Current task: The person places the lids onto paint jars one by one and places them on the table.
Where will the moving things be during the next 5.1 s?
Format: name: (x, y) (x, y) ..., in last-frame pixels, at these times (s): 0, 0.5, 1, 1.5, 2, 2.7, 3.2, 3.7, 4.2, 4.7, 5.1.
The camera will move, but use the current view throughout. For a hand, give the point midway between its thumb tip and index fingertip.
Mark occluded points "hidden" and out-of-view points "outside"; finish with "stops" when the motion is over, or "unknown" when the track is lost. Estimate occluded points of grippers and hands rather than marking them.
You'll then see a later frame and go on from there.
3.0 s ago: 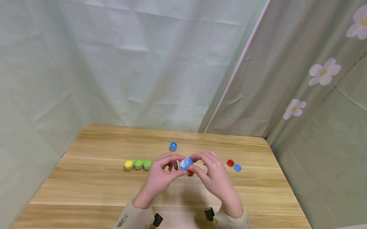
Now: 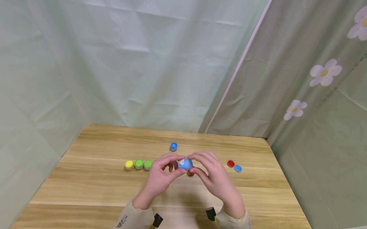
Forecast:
blue paint jar: (183, 164) (183, 165) (184, 166) (184, 166) (184, 165) (161, 153) (158, 158) (158, 163) stops
blue jar lid: (189, 164) (189, 165) (189, 165) (187, 164) (184, 164) (160, 152) (158, 156) (159, 161) stops
left hand: (178, 165) (179, 167) (179, 168) (180, 166) (180, 165) (157, 154) (154, 157) (154, 163) (154, 165) (153, 165) (155, 162)
right hand: (183, 165) (183, 165) (183, 165) (182, 164) (182, 163) (189, 159) stops

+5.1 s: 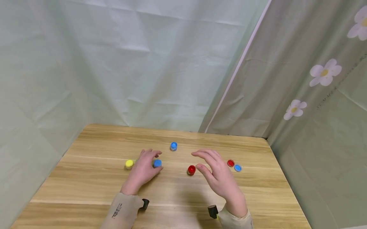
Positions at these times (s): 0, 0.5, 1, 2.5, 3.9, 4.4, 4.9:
red paint jar: (192, 170) (192, 170) (192, 171) (183, 155) stops
left hand: (155, 161) (180, 167) (185, 171) (177, 157) stops
right hand: (188, 160) (217, 153) (235, 158) (227, 157) (221, 163) (221, 165) (220, 158)

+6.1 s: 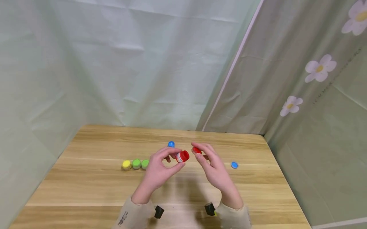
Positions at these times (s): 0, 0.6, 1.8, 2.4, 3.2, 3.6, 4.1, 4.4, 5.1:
red paint jar: (182, 156) (183, 158) (183, 158) (184, 159) (184, 160) (185, 160) (188, 163) (188, 161) (186, 159)
red jar lid: (197, 150) (191, 154) (189, 157) (190, 158) (190, 158) (192, 158) (196, 159) (194, 159) (191, 158)
left hand: (177, 158) (179, 160) (179, 161) (180, 160) (180, 161) (181, 162) (185, 164) (185, 163) (182, 161)
right hand: (187, 149) (184, 154) (182, 157) (183, 159) (182, 159) (183, 160) (188, 162) (189, 153) (186, 159)

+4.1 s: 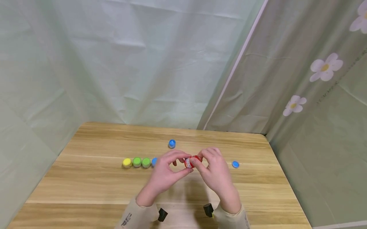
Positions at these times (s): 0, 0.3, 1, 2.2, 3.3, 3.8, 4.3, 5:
right hand: (188, 162) (190, 153) (187, 158) (187, 162) (184, 158) (185, 160) stops

